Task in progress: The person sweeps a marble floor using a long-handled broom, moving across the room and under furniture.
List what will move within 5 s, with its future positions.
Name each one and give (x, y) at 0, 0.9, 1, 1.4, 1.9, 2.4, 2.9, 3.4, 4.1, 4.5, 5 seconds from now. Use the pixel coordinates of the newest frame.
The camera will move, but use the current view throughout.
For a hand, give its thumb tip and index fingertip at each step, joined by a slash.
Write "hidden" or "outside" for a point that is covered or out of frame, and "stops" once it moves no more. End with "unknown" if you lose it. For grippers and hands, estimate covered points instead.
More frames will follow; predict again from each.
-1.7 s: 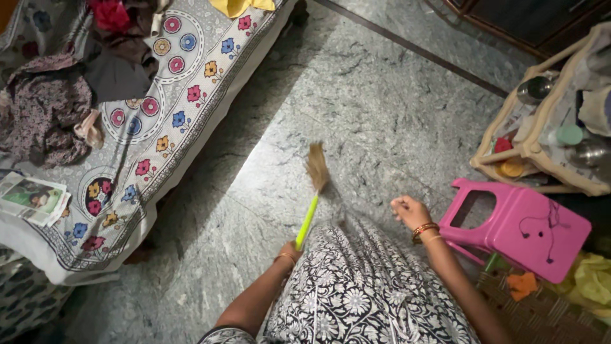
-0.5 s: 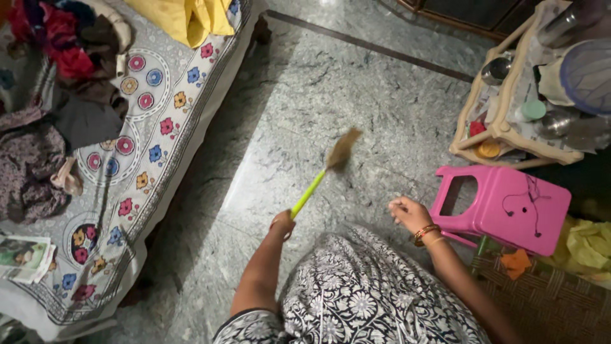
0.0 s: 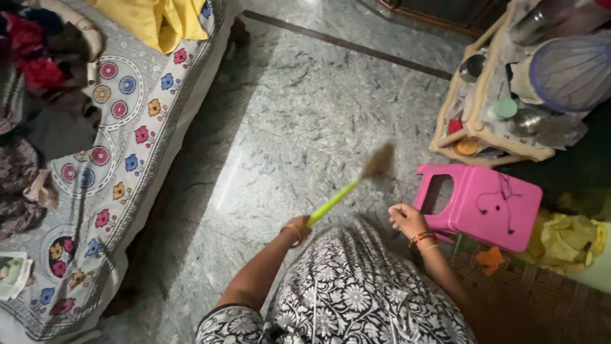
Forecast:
grass broom with lime-green handle: (351, 185) (362, 133) (376, 145) (357, 144) (337, 72) (352, 99) (356, 32) (401, 74) (374, 19) outside outside
left hand: (311, 229)/(312, 223) (342, 187)/(336, 182) (346, 194)/(340, 188) (328, 173)/(325, 173) (311, 120)/(310, 116) (316, 144)/(319, 135) (354, 85)/(347, 86) (368, 72)/(351, 71) (319, 36)/(313, 37) (327, 21)/(320, 14) (320, 29)/(316, 27)
right hand: (389, 209)/(389, 209) (398, 202)/(397, 203) (394, 199)/(394, 200) (395, 169)/(395, 171) (367, 141)/(368, 143) (378, 107)/(379, 111) (379, 75)/(380, 84) (376, 92)/(378, 98) (416, 90)/(417, 92) (400, 52)/(416, 56) outside

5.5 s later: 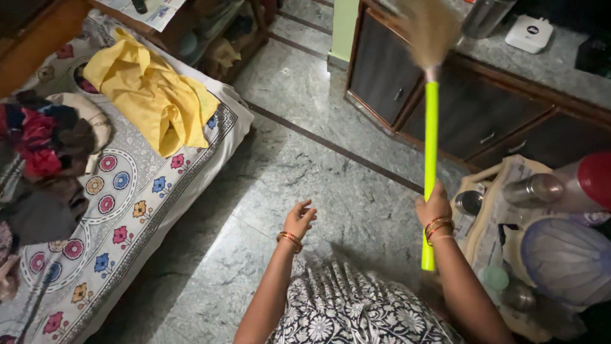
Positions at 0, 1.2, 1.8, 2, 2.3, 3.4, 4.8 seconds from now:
grass broom with lime-green handle: (432, 105) (402, 128) (388, 191) (463, 212) (551, 239) (354, 295) (350, 243)
left hand: (314, 210)/(310, 201) (317, 217)/(317, 209) (304, 238)/(305, 230) (314, 250)/(315, 242) (327, 262)/(329, 253) (304, 310)/(304, 298) (299, 321)/(298, 311)
right hand: (419, 197)/(437, 177) (396, 219)/(411, 200) (383, 277)/(394, 260) (428, 303)/(450, 289) (479, 297)/(507, 292) (355, 335)/(358, 342) (366, 298)/(369, 302)

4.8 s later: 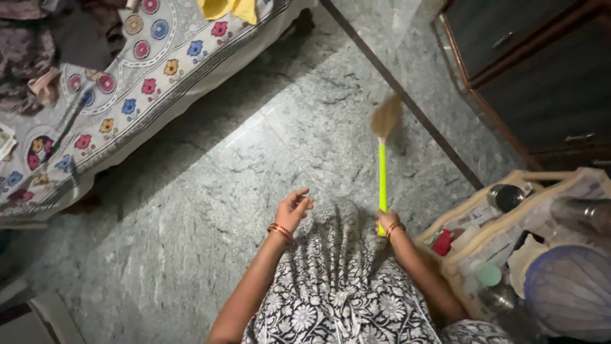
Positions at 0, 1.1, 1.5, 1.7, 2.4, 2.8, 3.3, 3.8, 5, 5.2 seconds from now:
grass broom with lime-green handle: (382, 151) (303, 248) (332, 169) (316, 185) (342, 198) (325, 191) (359, 207) (329, 197) (294, 232) (315, 193)
left hand: (307, 199)/(307, 191) (281, 247)/(279, 236) (285, 260)/(282, 250) (288, 258)/(287, 248) (290, 260)/(288, 248) (288, 258)/(286, 248) (295, 246)/(294, 236) (295, 242)/(294, 231) (281, 212)/(282, 201) (274, 211)/(275, 200)
right hand: (375, 207)/(375, 211) (356, 254)/(357, 248) (372, 210)/(375, 205) (366, 233)/(373, 228) (404, 219)/(409, 219) (384, 240)/(386, 239) (425, 227)/(431, 232) (395, 238)/(401, 249) (346, 238)/(351, 239) (368, 226)/(373, 219)

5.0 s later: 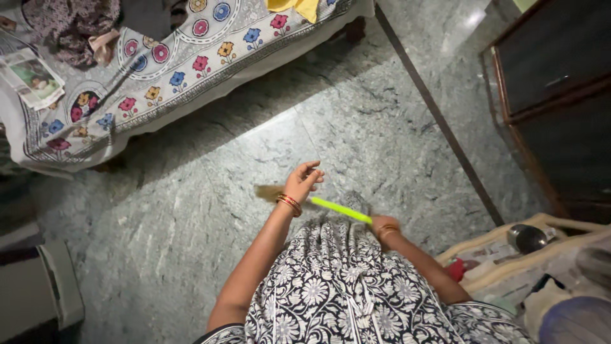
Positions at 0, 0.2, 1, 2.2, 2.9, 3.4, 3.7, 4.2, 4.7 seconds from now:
grass broom with lime-green handle: (318, 202) (346, 168) (297, 191) (307, 154) (376, 102) (368, 152) (393, 113) (384, 184) (384, 122)
left hand: (316, 172)/(318, 164) (310, 170)/(311, 161) (299, 168)/(301, 160) (306, 155)/(307, 146) (299, 151)/(299, 145) (319, 123)/(322, 116) (318, 131)/(323, 126) (317, 127)/(321, 122) (326, 132)/(330, 126)
right hand: (369, 216)/(373, 219) (394, 208)/(399, 203) (338, 203)/(341, 200) (348, 181)/(352, 177) (394, 172)/(403, 171) (415, 209)/(417, 206) (411, 178)/(408, 186) (412, 242)/(413, 244) (388, 198)/(393, 200)

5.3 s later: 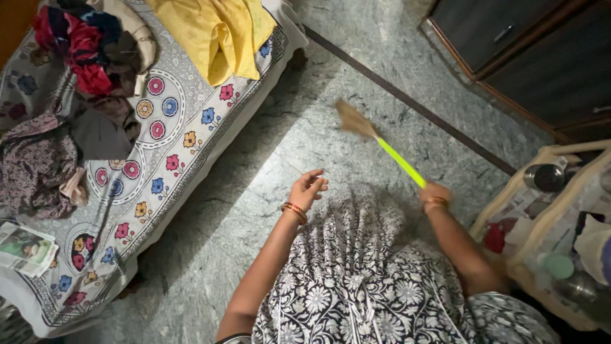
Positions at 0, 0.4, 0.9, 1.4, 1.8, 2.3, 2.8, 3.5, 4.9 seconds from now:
grass broom with lime-green handle: (382, 143) (397, 149) (383, 202) (394, 146) (444, 191) (382, 118) (484, 187) (365, 116) (369, 181)
right hand: (422, 185)/(426, 187) (426, 232)/(436, 237) (390, 235)/(391, 249) (409, 216)/(412, 227) (432, 233)/(437, 243) (392, 167)/(393, 176) (443, 234)/(446, 243) (382, 166)/(384, 174) (376, 230)/(379, 219)

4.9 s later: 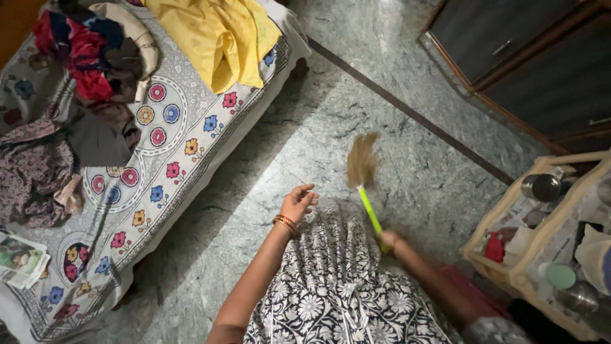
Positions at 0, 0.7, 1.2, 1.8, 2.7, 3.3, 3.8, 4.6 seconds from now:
grass broom with lime-green handle: (363, 192) (317, 216) (360, 150) (357, 198) (321, 173) (354, 88) (363, 71) (363, 86)
left hand: (311, 195)/(312, 187) (313, 199)/(313, 192) (308, 200)/(308, 192) (315, 185)/(315, 177) (316, 159)/(317, 152) (303, 143)/(304, 137) (301, 139)/(301, 133) (330, 144)/(328, 139)
right hand: (369, 243)/(372, 231) (367, 248)/(372, 248) (407, 190)/(409, 190) (418, 223)/(419, 225) (361, 190)/(364, 189) (371, 154)/(381, 150) (384, 116)/(392, 117) (404, 148)/(408, 143)

